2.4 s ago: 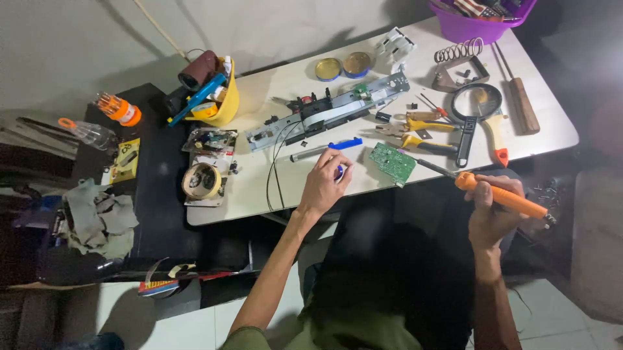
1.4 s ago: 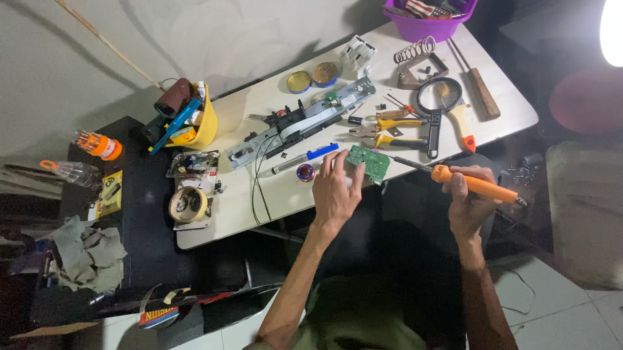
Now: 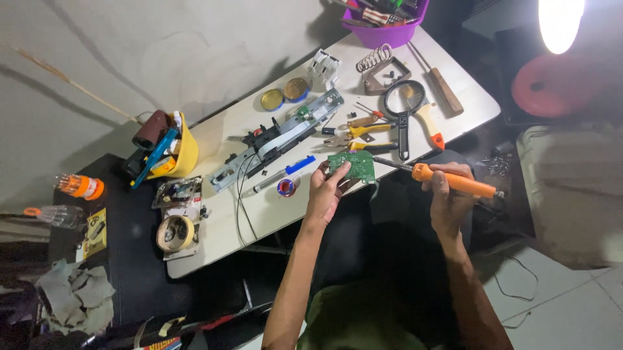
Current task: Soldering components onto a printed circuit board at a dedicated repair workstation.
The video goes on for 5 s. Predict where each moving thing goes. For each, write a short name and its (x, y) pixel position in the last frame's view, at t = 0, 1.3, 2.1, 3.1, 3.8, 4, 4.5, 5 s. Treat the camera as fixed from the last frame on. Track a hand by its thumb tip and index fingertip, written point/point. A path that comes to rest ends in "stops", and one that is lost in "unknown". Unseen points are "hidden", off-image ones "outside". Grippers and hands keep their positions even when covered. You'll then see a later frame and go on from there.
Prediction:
orange soldering iron: (440, 178) (452, 100) (450, 91) (452, 85) stops
green circuit board: (351, 167) (383, 104) (385, 92) (393, 78) (396, 78) (397, 76) stops
left hand: (352, 161)/(344, 156) (382, 98)/(374, 97) (385, 86)/(376, 84) (394, 76)/(386, 70) (397, 73)/(389, 68) (396, 70)/(388, 66) (402, 69)/(394, 68) (399, 71)/(390, 73)
right hand: (439, 170)/(435, 167) (449, 97)/(458, 82) (441, 89)/(453, 77) (446, 84)/(457, 72) stops

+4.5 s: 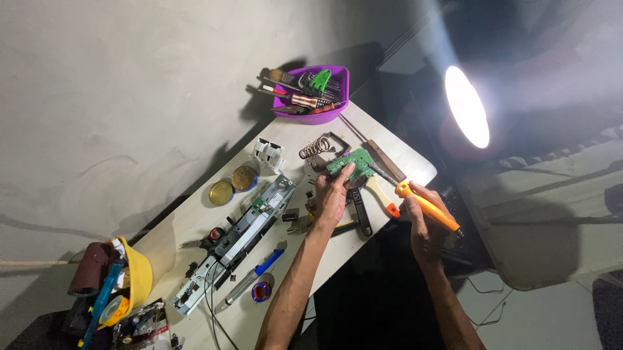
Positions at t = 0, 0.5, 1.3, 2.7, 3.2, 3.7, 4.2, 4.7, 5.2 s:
right hand: (409, 196)/(414, 184) (407, 197)/(412, 182) (402, 200)/(404, 186) stops

